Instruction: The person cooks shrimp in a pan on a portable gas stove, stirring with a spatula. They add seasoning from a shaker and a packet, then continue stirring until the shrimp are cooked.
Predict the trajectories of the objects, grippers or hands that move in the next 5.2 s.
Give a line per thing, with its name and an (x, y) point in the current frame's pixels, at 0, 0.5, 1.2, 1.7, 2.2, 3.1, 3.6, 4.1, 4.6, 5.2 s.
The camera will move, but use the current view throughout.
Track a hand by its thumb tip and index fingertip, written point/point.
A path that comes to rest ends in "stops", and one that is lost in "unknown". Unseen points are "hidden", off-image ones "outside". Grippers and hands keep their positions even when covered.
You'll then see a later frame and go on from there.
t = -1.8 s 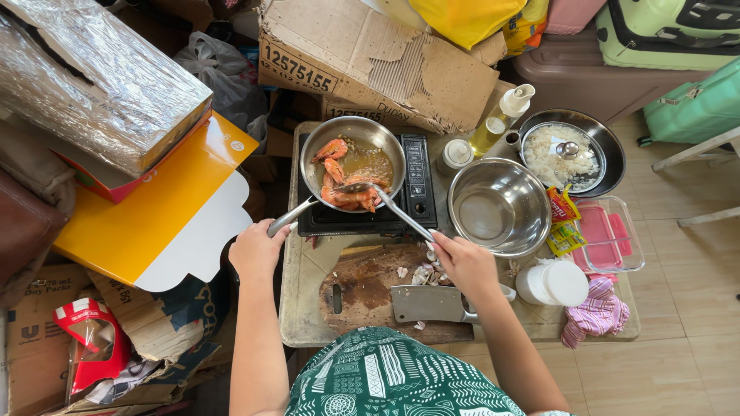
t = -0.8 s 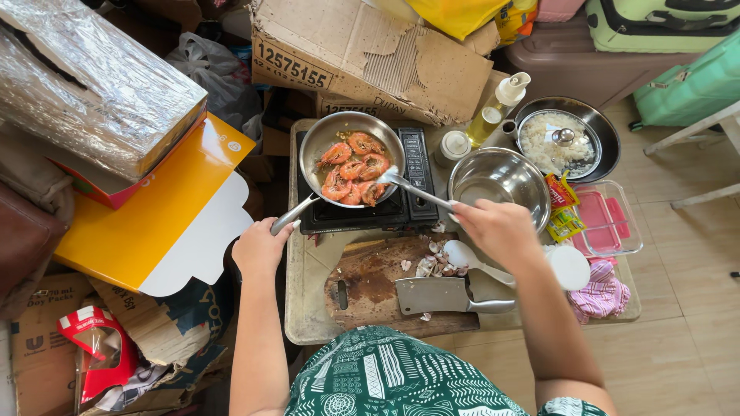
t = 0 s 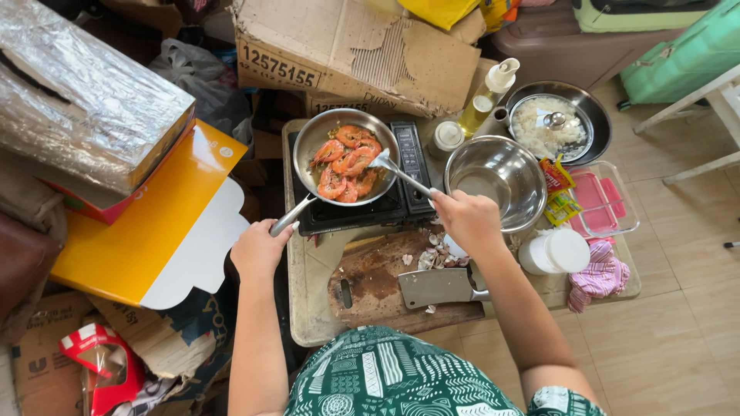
metal spatula: (409, 180) (449, 207) (423, 277) stops
glass seasoning jar: (445, 141) (445, 141) (445, 141) (445, 141) (449, 131) (410, 188) (361, 190) (357, 181) (324, 182) (293, 196)
white jar lid with spoon: (449, 134) (449, 134) (449, 134) (449, 134) (449, 126) (421, 176) (402, 189) (380, 184) (385, 147) (377, 130)
left hand: (291, 227)/(276, 224) (304, 209)/(297, 194) (434, 189)/(441, 178) (469, 157)/(475, 141) (452, 174)/(461, 162) (425, 202)/(396, 164) (370, 189)/(342, 174) (363, 188)/(341, 166) (343, 193)/(301, 168) (315, 205)/(264, 186)
right hand: (436, 203)/(435, 195) (488, 245)/(491, 234) (474, 290)/(477, 280) (471, 151)/(481, 125) (445, 147)/(451, 112) (425, 164)/(420, 150) (409, 193)/(415, 182) (386, 176)/(392, 181) (400, 135)/(399, 145) (389, 120)/(390, 128)

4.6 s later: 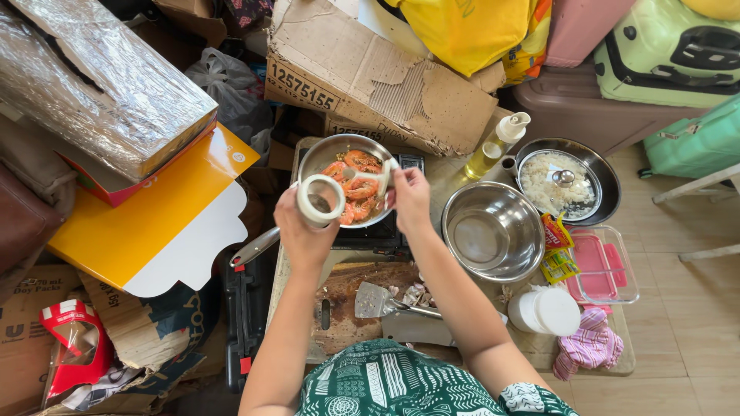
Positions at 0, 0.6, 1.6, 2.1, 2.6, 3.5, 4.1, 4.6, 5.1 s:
glass seasoning jar: (319, 201) (287, 209) (298, 214) (316, 210) (323, 207) (456, 170) (446, 161) (447, 170) (458, 171)
white jar lid with spoon: (384, 178) (380, 160) (393, 180) (399, 171) (403, 151) (460, 162) (446, 156) (447, 166) (460, 167)
left hand: (335, 215)/(298, 186) (307, 221)/(262, 196) (316, 228)/(275, 200) (333, 222)/(295, 194) (338, 223)/(305, 191) (464, 191)/(449, 151) (461, 216)/(467, 187) (452, 235)/(463, 221) (478, 252)/(489, 242)
right hand: (398, 169)/(397, 177) (392, 153)/(392, 161) (404, 173)/(404, 179) (410, 164)/(409, 170) (416, 143)/(413, 149) (451, 168)/(461, 143) (439, 175)/(454, 143) (438, 182)/(462, 150) (540, 215)/(546, 191)

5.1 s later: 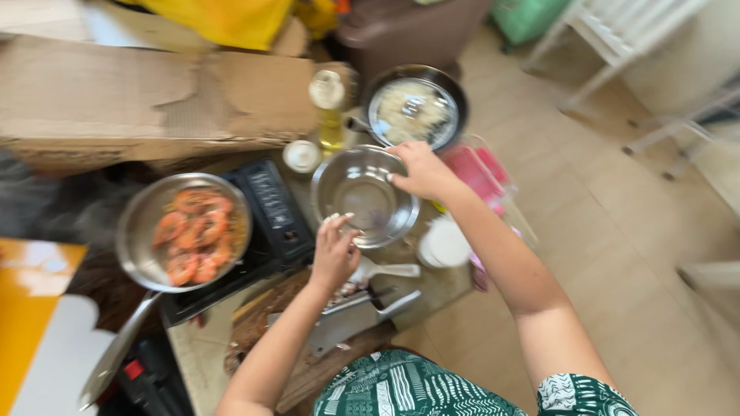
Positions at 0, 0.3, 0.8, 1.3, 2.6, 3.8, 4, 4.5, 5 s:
yellow seasoning packet: (446, 205) (446, 205) (459, 195) (467, 193) (430, 199) (237, 258) (200, 241) (146, 214) (158, 204)
yellow seasoning packet: hidden hidden hidden hidden (481, 199) (257, 250) (227, 232) (260, 204) (280, 216)
left hand: (353, 247)/(358, 234) (402, 239)/(409, 228) (452, 223)/(458, 213) (461, 216)/(465, 209) (434, 210)/(431, 202) (243, 271)/(245, 254) (204, 255)/(211, 240) (151, 232)/(151, 223) (146, 226)/(143, 215)
right hand: (395, 181)/(391, 154) (463, 197)/(464, 183) (466, 206)/(476, 189) (481, 201)/(480, 196) (485, 195)/(492, 187) (259, 222)/(248, 209) (241, 220)/(229, 226) (278, 198)/(273, 202) (299, 212)/(294, 214)

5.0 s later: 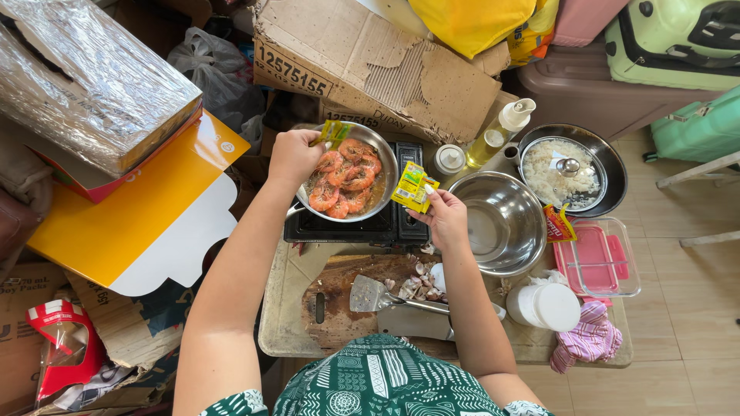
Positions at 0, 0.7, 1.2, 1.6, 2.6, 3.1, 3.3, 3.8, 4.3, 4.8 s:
metal spatula: (408, 304) (408, 304) (408, 304) (408, 304) (408, 304) (408, 304) (408, 304) (408, 304) (428, 296) (403, 289)
yellow seasoning packet: (334, 133) (342, 143) (335, 130) (311, 126) (469, 203) (551, 232) (572, 247) (572, 259) (565, 250) (565, 250)
yellow seasoning packet: (414, 187) (417, 193) (419, 196) (414, 196) (504, 190) (580, 234) (580, 245) (574, 262) (566, 260) (566, 260)
left hand: (324, 145)/(324, 135) (333, 152)/(332, 142) (333, 145)/(328, 137) (317, 141)/(314, 139) (478, 218)/(482, 216) (572, 252)/(568, 233) (570, 241)/(572, 228) (550, 244)/(548, 240) (409, 246)/(406, 242) (323, 241)/(320, 237)
right hand: (433, 190)/(426, 190) (435, 196)/(428, 197) (438, 199)/(431, 199) (434, 198)/(426, 199) (516, 213)/(515, 205) (587, 243)/(584, 237) (592, 254)/(595, 247) (587, 257)/(614, 234) (486, 340)/(479, 316) (432, 306)/(430, 291)

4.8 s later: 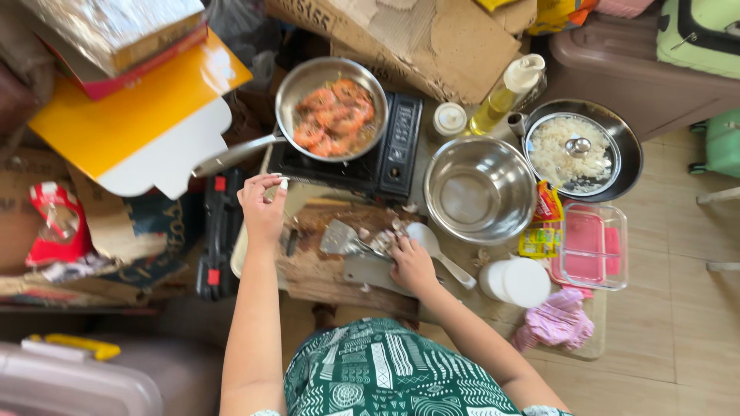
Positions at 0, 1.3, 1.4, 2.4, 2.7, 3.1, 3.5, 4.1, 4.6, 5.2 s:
metal spatula: (370, 248) (358, 132) (355, 125) (368, 103) (375, 98) (352, 125) (351, 134) (364, 115) (343, 97) (335, 123)
left hand: (285, 188)/(282, 183) (259, 166)/(237, 179) (258, 167)/(237, 180) (263, 163)/(236, 174) stops
right hand: (395, 266)/(394, 252) (371, 162)/(366, 143) (368, 149)/(363, 132) (382, 122)/(378, 114) (395, 122)/(397, 118) (371, 140)/(369, 142) (373, 163)/(369, 145) (384, 142)/(380, 129) (364, 109)/(359, 101) (374, 137)/(361, 128)

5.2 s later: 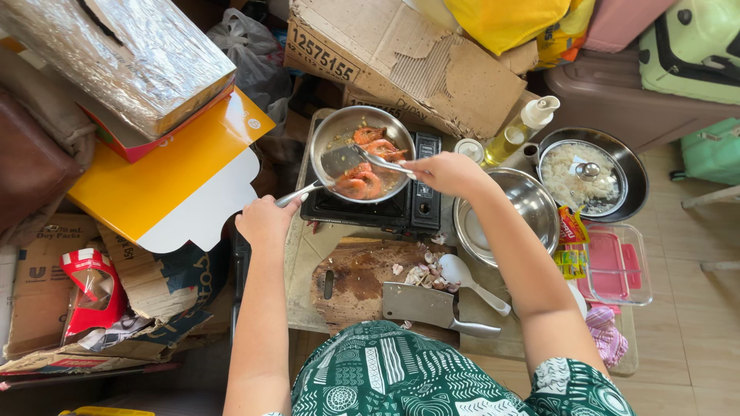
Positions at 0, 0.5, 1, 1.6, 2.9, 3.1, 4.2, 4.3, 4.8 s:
metal spatula: (377, 161) (410, 183) (396, 158) (394, 136) (402, 160) (401, 168) (402, 127) (403, 130) (379, 153)
right hand: (418, 176)/(405, 167) (453, 207)/(440, 195) (430, 183)/(420, 172) (418, 156)/(415, 154) (424, 182)/(422, 183) (425, 193)/(421, 189) (424, 161)/(417, 144) (423, 165)/(417, 150) (405, 167)/(397, 162)

